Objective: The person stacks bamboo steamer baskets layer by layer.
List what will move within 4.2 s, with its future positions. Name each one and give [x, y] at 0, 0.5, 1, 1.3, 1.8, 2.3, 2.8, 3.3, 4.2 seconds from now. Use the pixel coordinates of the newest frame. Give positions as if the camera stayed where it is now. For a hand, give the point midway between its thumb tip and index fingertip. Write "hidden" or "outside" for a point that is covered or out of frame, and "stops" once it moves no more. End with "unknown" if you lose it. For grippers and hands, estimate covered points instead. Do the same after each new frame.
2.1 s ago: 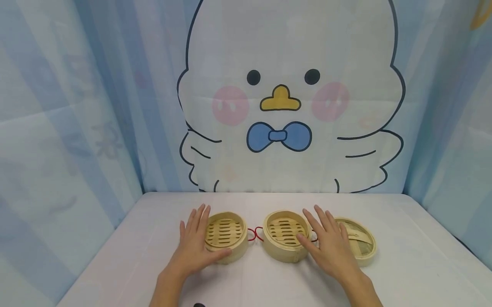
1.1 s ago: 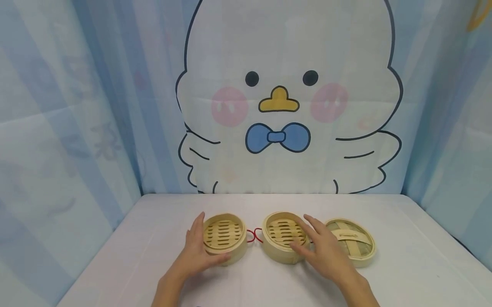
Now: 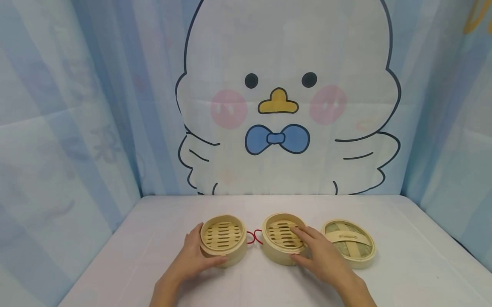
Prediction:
round bamboo steamer basket with red handles: [284, 239] [284, 238] [284, 239] [284, 239] [283, 234] [278, 229] [267, 219] [254, 215] [225, 222]
right hand: [291, 242] [293, 248] [294, 252] [294, 250] [293, 244] [287, 242] [277, 232] [264, 229] [235, 235]

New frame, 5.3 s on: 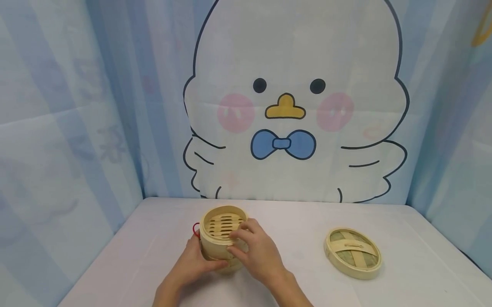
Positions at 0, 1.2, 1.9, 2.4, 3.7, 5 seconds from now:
left hand: [221, 241] [221, 241] [219, 239] [209, 233] [218, 229] unknown
right hand: [231, 242] [227, 243] [228, 240] [238, 239] [304, 235] [326, 238]

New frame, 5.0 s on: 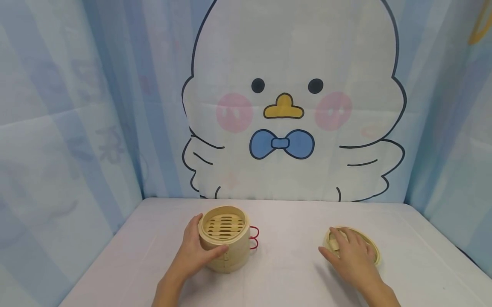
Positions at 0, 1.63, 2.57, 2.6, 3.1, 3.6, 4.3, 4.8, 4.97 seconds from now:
right hand: [325, 237] [341, 239] [345, 241] stops

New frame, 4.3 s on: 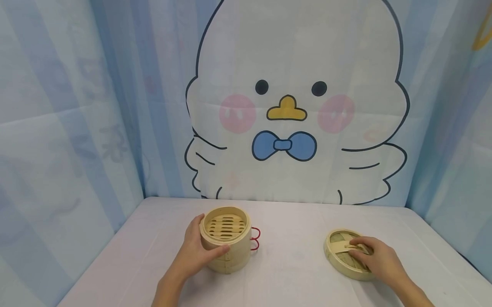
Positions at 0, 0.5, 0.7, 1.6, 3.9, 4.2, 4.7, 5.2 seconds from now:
woven bamboo steamer lid: [352, 253] [352, 253] [352, 253] [351, 251] [327, 236] [324, 234] [317, 231] [312, 230]
right hand: [349, 245] [349, 245] [349, 245] [349, 242] [328, 227] [325, 225] [319, 223] [314, 222]

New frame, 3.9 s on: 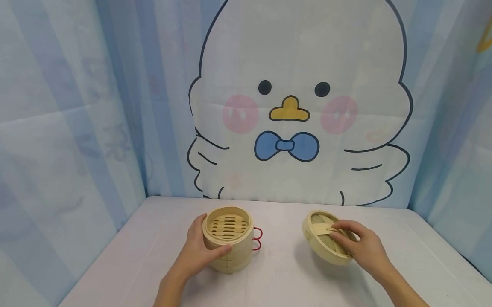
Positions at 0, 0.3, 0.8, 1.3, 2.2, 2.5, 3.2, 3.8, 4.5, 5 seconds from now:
woven bamboo steamer lid: [329, 237] [326, 234] [319, 231] [314, 231] [308, 229] [305, 227] [298, 228] [290, 222] [274, 217] [262, 215]
right hand: [331, 228] [328, 226] [322, 224] [317, 223] [312, 219] [309, 218] [303, 218] [295, 215] [278, 209] [267, 208]

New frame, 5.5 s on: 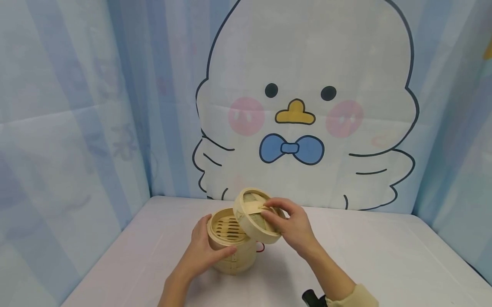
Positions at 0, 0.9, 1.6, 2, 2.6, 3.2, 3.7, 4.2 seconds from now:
woven bamboo steamer lid: [259, 215] [250, 212] [237, 215] [234, 217] [231, 218] stops
right hand: [265, 208] [254, 205] [241, 207] [237, 209] [233, 211] stops

